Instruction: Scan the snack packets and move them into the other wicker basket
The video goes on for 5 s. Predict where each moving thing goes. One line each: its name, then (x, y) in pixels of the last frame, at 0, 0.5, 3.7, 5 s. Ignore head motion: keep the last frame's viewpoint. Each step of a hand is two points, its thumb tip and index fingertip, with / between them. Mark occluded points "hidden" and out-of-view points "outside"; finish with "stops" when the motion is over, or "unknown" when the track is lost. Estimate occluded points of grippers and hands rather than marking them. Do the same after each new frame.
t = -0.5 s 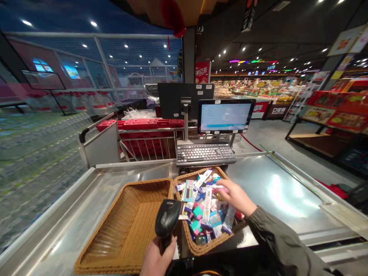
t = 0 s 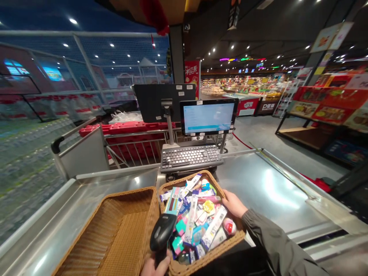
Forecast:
black barcode scanner: (181, 227) (213, 217) (195, 230) (242, 220)
empty wicker basket: (112, 238) (112, 238) (193, 208) (189, 208)
wicker basket full of packets: (198, 219) (247, 217) (261, 195) (261, 195)
right hand: (217, 197)/(217, 192) (272, 208)/(263, 200) (200, 247)/(194, 237) (239, 243)/(235, 236)

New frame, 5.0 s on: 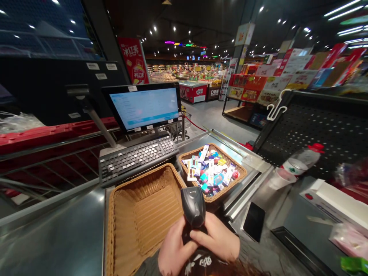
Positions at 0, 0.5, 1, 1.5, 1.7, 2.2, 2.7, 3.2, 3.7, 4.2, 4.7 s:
black barcode scanner: (194, 207) (184, 204) (188, 216) (187, 214) (192, 199) (245, 184) (247, 189) (241, 186) (235, 182) (228, 186) (213, 196)
yellow and blue flat packet: (192, 169) (192, 169) (192, 169) (192, 169) (192, 169) (192, 169) (192, 169) (192, 166) (195, 164) (190, 162) (179, 169)
left hand: (200, 237)/(201, 217) (201, 222)/(196, 213) (202, 236)/(195, 223) (199, 238)/(192, 222) (206, 223)/(199, 205) (200, 197)/(198, 188) (193, 172)/(189, 175) (192, 172)/(189, 176) (188, 168)/(189, 175) (183, 172)/(184, 177) (169, 182)/(172, 188)
right hand: (191, 233)/(188, 226) (220, 187)/(222, 189) (237, 181)/(230, 178) (223, 188)/(217, 152) (203, 224)/(195, 188) (238, 192)/(234, 195) (243, 198)/(243, 198) (241, 195)/(238, 192) (236, 191)/(229, 181) (225, 197)/(220, 189) (211, 206)/(205, 195)

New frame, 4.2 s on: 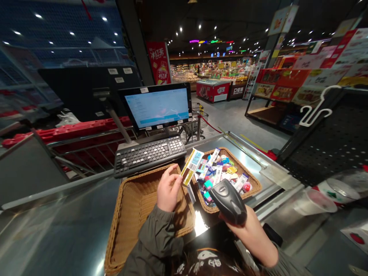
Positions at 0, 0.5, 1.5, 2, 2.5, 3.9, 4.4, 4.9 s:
black barcode scanner: (228, 202) (207, 210) (196, 213) (183, 222) (181, 228) (234, 203) (239, 197) (238, 196)
yellow and blue flat packet: (191, 166) (179, 173) (161, 189) (157, 221) (148, 238) hidden hidden hidden
left hand: (180, 176)/(183, 182) (165, 185)/(168, 191) (145, 196)/(146, 203) (148, 217)/(147, 221) (142, 233)/(137, 233) (206, 167)/(199, 164) (203, 171)/(197, 167) (189, 181)/(190, 174)
right hand: (222, 214)/(218, 203) (203, 222)/(200, 207) (194, 228)/(189, 216) (178, 239)/(178, 223) (174, 247)/(176, 231) (232, 217)/(227, 197) (238, 209)/(233, 191) (231, 206)/(231, 196)

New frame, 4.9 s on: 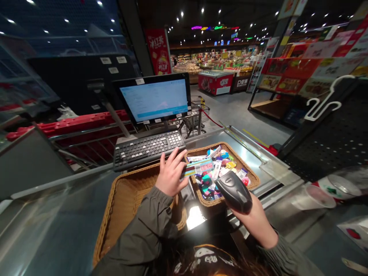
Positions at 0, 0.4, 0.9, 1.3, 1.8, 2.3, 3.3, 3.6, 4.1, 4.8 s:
black barcode scanner: (234, 192) (201, 208) (159, 224) (162, 226) (169, 223) (173, 218) (191, 209) (207, 203) (256, 199) (263, 200)
teal and pink flat packet: (198, 166) (162, 175) (136, 190) (141, 189) (142, 188) (143, 188) (154, 209) (150, 214) hidden hidden
left hand: (186, 175)/(187, 169) (147, 189)/(147, 180) (125, 205)/(121, 199) (131, 203)/(128, 197) (132, 199)/(131, 193) (135, 199)/(134, 193) (143, 220)/(149, 209) (142, 220)/(145, 215) (201, 184)/(198, 179) (218, 180)/(217, 177)
right hand: (227, 201)/(227, 191) (201, 217)/(194, 197) (162, 231)/(153, 216) (166, 235)/(156, 216) (172, 234)/(162, 217) (176, 227)/(168, 209) (190, 216)/(190, 190) (205, 212)/(209, 186) (250, 206)/(263, 182) (257, 205)/(268, 181)

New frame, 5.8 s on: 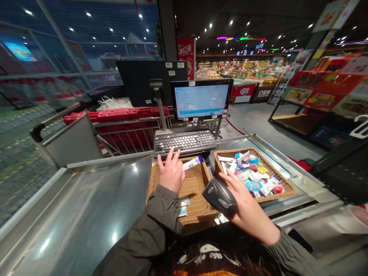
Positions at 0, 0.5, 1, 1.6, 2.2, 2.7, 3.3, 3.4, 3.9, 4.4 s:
black barcode scanner: (220, 197) (217, 196) (218, 195) (221, 197) (230, 196) (261, 192) (288, 193) (289, 192) (289, 186) (275, 186)
long white and blue packet: (191, 163) (188, 164) (188, 163) (189, 164) (183, 202) (184, 210) stops
left hand: (182, 170)/(184, 170) (177, 170)/(179, 170) (177, 169)/(180, 169) (178, 170)/(180, 169) (178, 203)/(179, 200) (186, 204)/(187, 197) (240, 167)/(230, 166) (241, 165)/(231, 164) (232, 166)/(230, 165) (224, 163)/(225, 162)
right hand: (229, 205)/(216, 187) (225, 205)/(213, 187) (226, 203)/(213, 186) (228, 204)/(216, 187) (234, 205)/(226, 189) (263, 203)/(257, 182) (288, 203)/(285, 181) (289, 202)/(287, 179) (292, 198)/(286, 175) (278, 196)/(272, 176)

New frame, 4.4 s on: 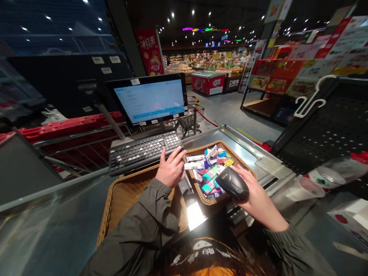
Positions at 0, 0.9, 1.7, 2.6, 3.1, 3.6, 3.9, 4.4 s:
black barcode scanner: (232, 185) (181, 210) (180, 211) (190, 207) (227, 199) (250, 195) (247, 189) (241, 184)
long white and blue packet: (194, 165) (149, 181) (141, 185) (145, 208) (140, 209) (133, 210) stops
left hand: (183, 169)/(186, 168) (134, 191)/(135, 191) (132, 192)/(133, 192) (140, 211)/(144, 205) (180, 190)/(178, 178) (200, 172)/(202, 168) (204, 168)/(204, 169) (193, 165)/(195, 160)
right hand: (237, 194)/(228, 175) (188, 217)/(175, 201) (185, 219)/(174, 203) (195, 216)/(186, 195) (229, 209)/(223, 191) (250, 205)/(244, 185) (249, 198)/(242, 179) (244, 193)/(237, 175)

